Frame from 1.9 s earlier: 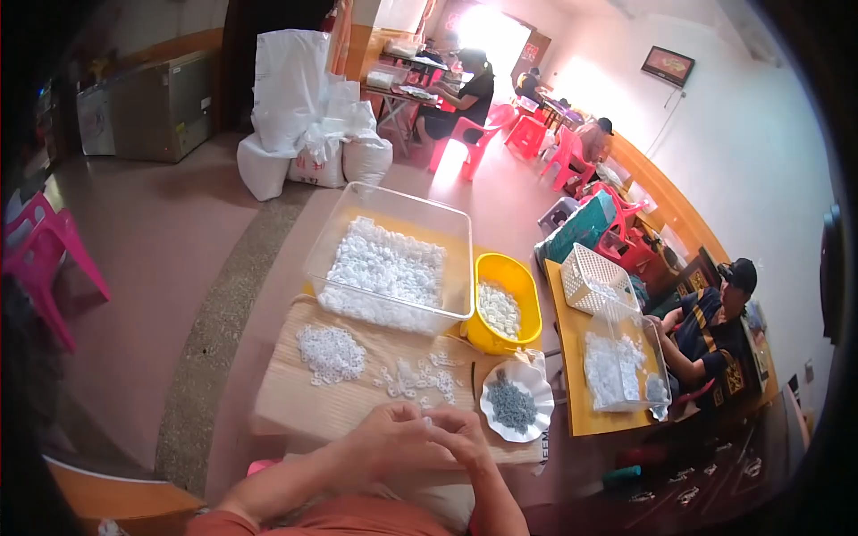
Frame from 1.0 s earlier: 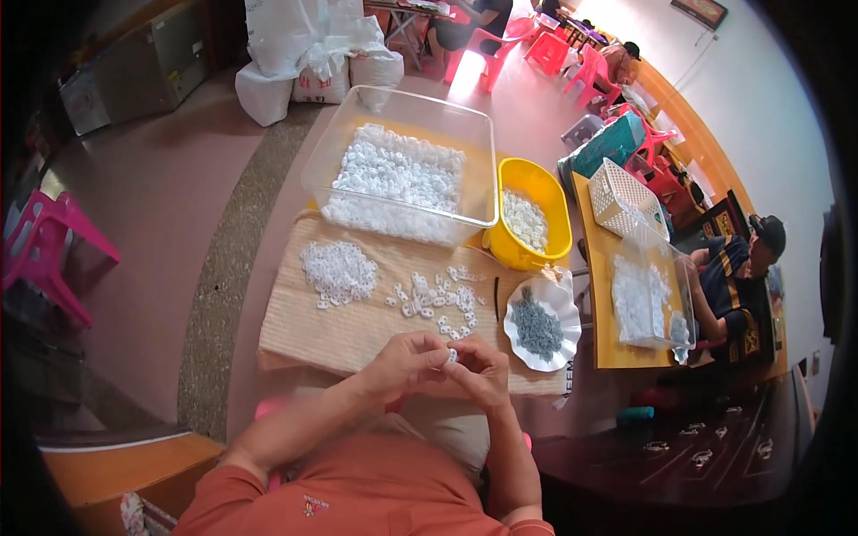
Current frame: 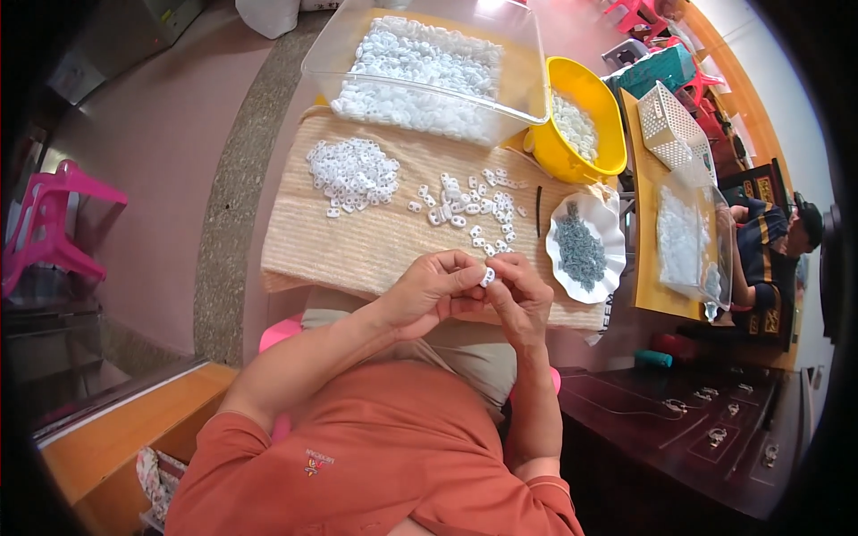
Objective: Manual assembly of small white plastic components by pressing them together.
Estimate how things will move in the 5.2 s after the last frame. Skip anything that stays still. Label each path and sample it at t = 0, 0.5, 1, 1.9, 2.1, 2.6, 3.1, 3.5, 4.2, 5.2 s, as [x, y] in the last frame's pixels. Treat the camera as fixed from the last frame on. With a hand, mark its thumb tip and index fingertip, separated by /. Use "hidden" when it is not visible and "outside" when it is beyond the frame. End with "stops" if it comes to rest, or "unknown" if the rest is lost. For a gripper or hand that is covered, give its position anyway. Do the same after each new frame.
small white plastic assembly: [487, 277] [486, 284] [489, 277] [619, 178] hidden hidden hidden hidden hidden hidden
left hand: [474, 268]/[480, 273] [477, 278]/[478, 280] [475, 273]/[479, 277] [475, 269]/[478, 269] [475, 269]/[478, 268] [468, 252]/[470, 253] [468, 255]/[467, 254] [469, 257]/[472, 257] [471, 259]/[472, 256] [470, 259]/[476, 251]
right hand: [485, 284]/[484, 264] [476, 299]/[489, 273] [485, 284]/[488, 267] [621, 183]/[629, 174] [624, 147]/[631, 143] [537, 253]/[539, 244] [508, 283]/[503, 273] [505, 289]/[499, 281] [514, 269]/[518, 261] [487, 280]/[485, 268]

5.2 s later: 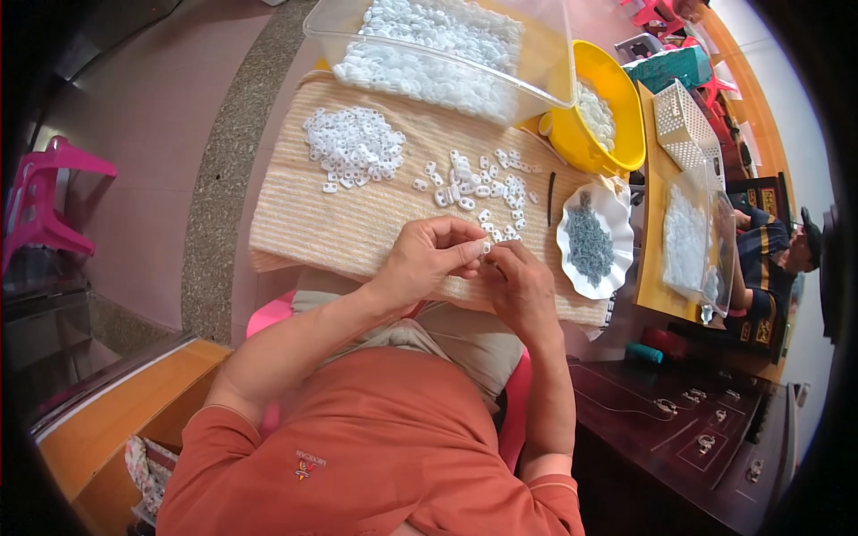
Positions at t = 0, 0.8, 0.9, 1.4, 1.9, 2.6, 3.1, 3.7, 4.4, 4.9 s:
small translucent plastic piece: [485, 248] [488, 253] [488, 254] [493, 262] [488, 259] [485, 254] hidden hidden [475, 260] [472, 260]
left hand: [480, 246]/[485, 238] [481, 252]/[488, 246] [483, 253]/[489, 247] [486, 259]/[491, 259] [482, 256]/[485, 253] [480, 253]/[484, 246] [245, 343]/[246, 317] [461, 256]/[466, 245] [466, 261]/[474, 252] [465, 263]/[472, 252]
right hand: [494, 269]/[493, 256] [511, 266]/[509, 257] [508, 261]/[510, 255] [495, 263]/[498, 262] [493, 264]/[490, 258] [493, 258]/[490, 253] [493, 253]/[487, 249] [496, 256]/[490, 251] [484, 264]/[481, 259] [482, 264]/[479, 261]

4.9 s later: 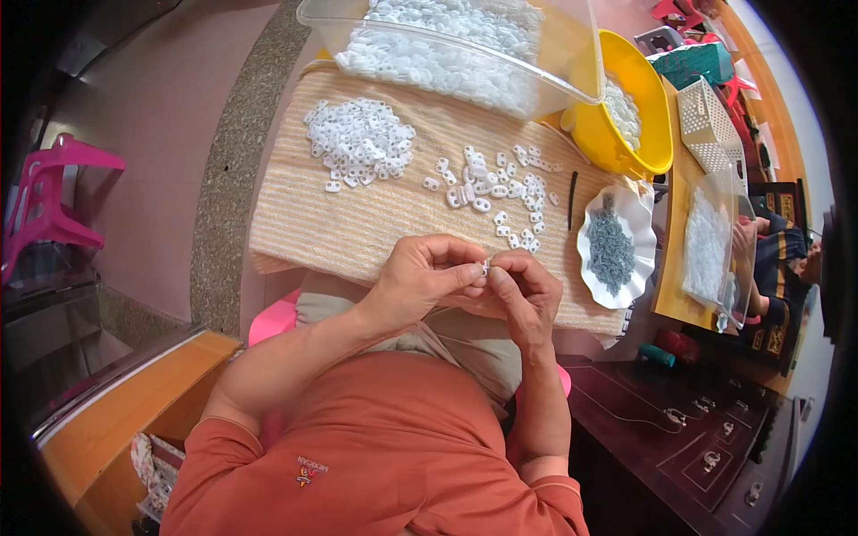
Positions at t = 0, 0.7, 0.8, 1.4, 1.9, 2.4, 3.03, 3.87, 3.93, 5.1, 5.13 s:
left hand: [478, 271]/[486, 258] [476, 274]/[483, 264] [476, 275]/[482, 264] [475, 274]/[483, 265] [474, 267]/[479, 258] [473, 267]/[479, 258] [468, 260]/[471, 249] stops
right hand: [496, 271]/[493, 268] [492, 273]/[489, 273] [492, 274]/[488, 274] [486, 280]/[485, 279] [518, 235]/[518, 228] [505, 201]/[513, 192] [526, 240]/[526, 235] [507, 268]/[511, 255] [508, 267]/[509, 252] [512, 281]/[517, 260] [513, 281]/[517, 260]

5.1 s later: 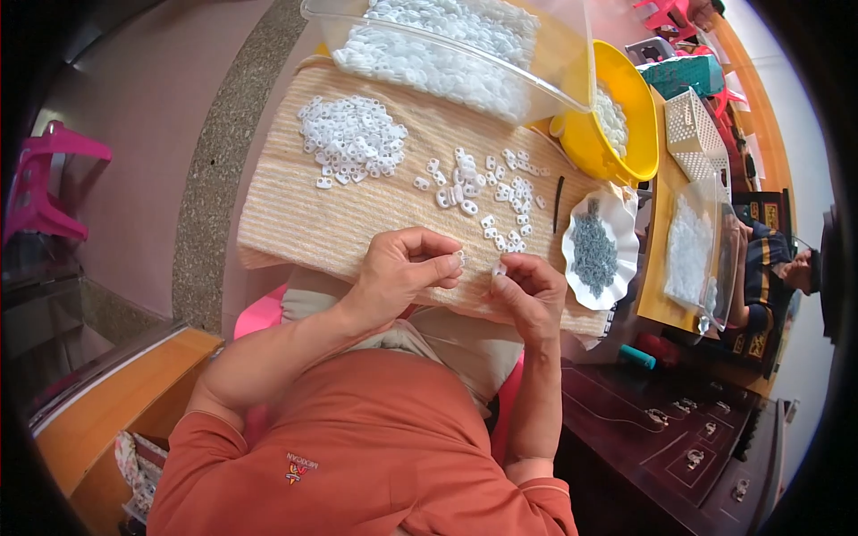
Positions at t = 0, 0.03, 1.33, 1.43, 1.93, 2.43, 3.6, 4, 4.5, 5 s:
small translucent plastic piece: [460, 257] [460, 257] [464, 267] [464, 269] [466, 272] [466, 270] [469, 274] [473, 279] [476, 283] [476, 291]
small white two-hole plastic cap: [499, 269] [500, 268] [485, 267] [483, 267] [473, 272] [482, 269] [477, 274] [479, 277] [481, 282] [480, 291]
left hand: [454, 258]/[457, 249] [454, 259]/[456, 249] [459, 270]/[464, 261] [460, 271]/[466, 261] [462, 273]/[467, 263] [460, 272]/[466, 263] [463, 275]/[469, 265] [465, 278]/[471, 269] [468, 283]/[469, 277] [469, 290]/[466, 289]
right hand: [498, 281]/[502, 260] [498, 281]/[503, 260] [485, 273]/[487, 257] [485, 276]/[483, 259] [472, 286]/[472, 260] [479, 281]/[481, 253] [477, 288]/[480, 261] [477, 291]/[481, 263] [475, 296]/[480, 266] [469, 304]/[479, 276]

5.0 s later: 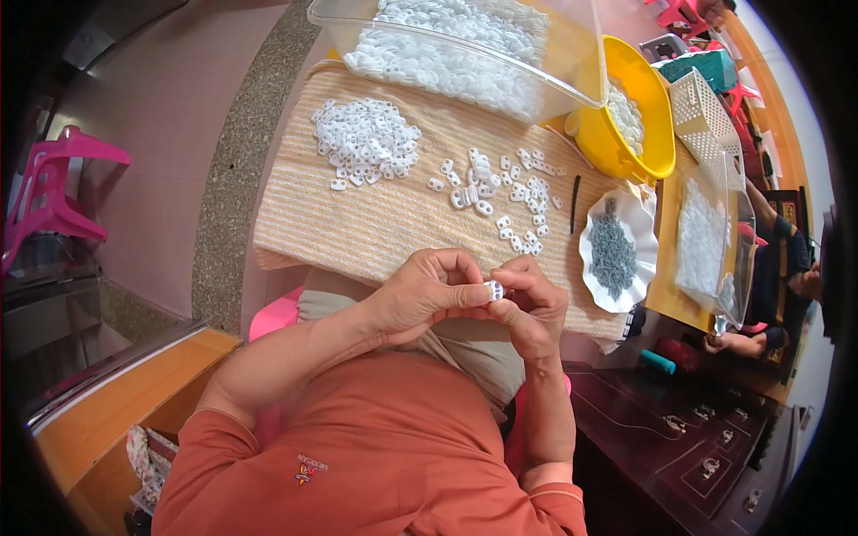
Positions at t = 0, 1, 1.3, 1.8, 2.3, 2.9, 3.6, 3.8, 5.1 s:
small translucent plastic piece: [492, 291] [495, 298] [500, 293] [564, 254] hidden hidden hidden hidden hidden
small white two-hole plastic cap: [496, 291] [499, 297] [503, 292] [564, 254] hidden hidden hidden hidden hidden
left hand: [484, 290]/[481, 289] [489, 297]/[484, 298] [485, 289]/[487, 292] [486, 285]/[485, 290] [481, 273]/[480, 275] [477, 267]/[479, 267] [482, 288]/[493, 273] [484, 291]/[498, 274] [481, 288]/[490, 275]
right hand: [485, 305]/[495, 276] [496, 305]/[498, 294] [510, 293]/[509, 280] [570, 259]/[565, 247] [560, 222]/[562, 212] [515, 243]/[517, 238] [522, 289]/[530, 276] [576, 282]/[592, 271] [597, 280]/[602, 279]

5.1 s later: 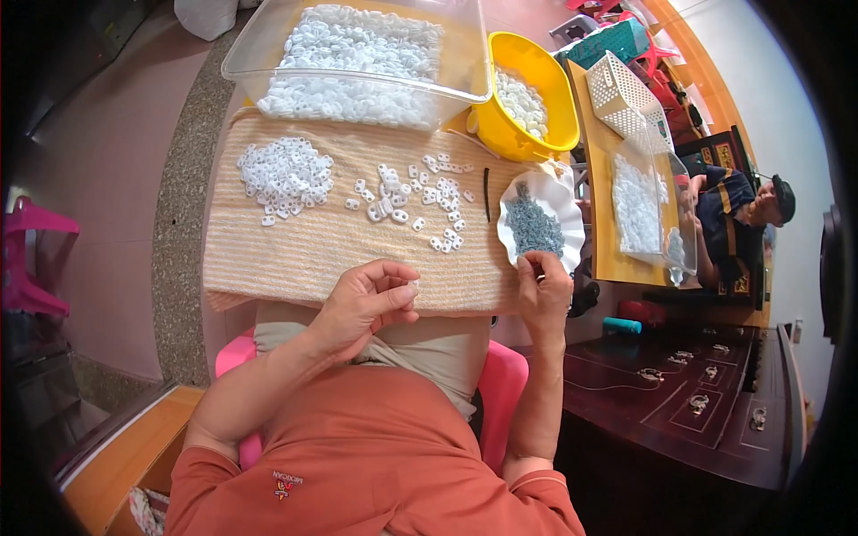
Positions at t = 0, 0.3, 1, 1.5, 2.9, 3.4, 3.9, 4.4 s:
small translucent plastic piece: [414, 285] [415, 289] hidden hidden hidden hidden hidden [433, 303]
left hand: [409, 290]/[415, 277] [410, 293]/[416, 280] [416, 293]/[425, 284] [442, 288]/[445, 292] [447, 301]/[446, 305] [442, 301]/[438, 297] [424, 295]/[422, 302] [428, 309]/[428, 311]
right hand: [524, 261]/[529, 258] [526, 263]/[531, 262] [543, 255]/[543, 250] [495, 268]/[492, 259] [460, 291]/[454, 286] [458, 284]/[452, 273] [515, 259]/[517, 255] [448, 302]/[443, 291]

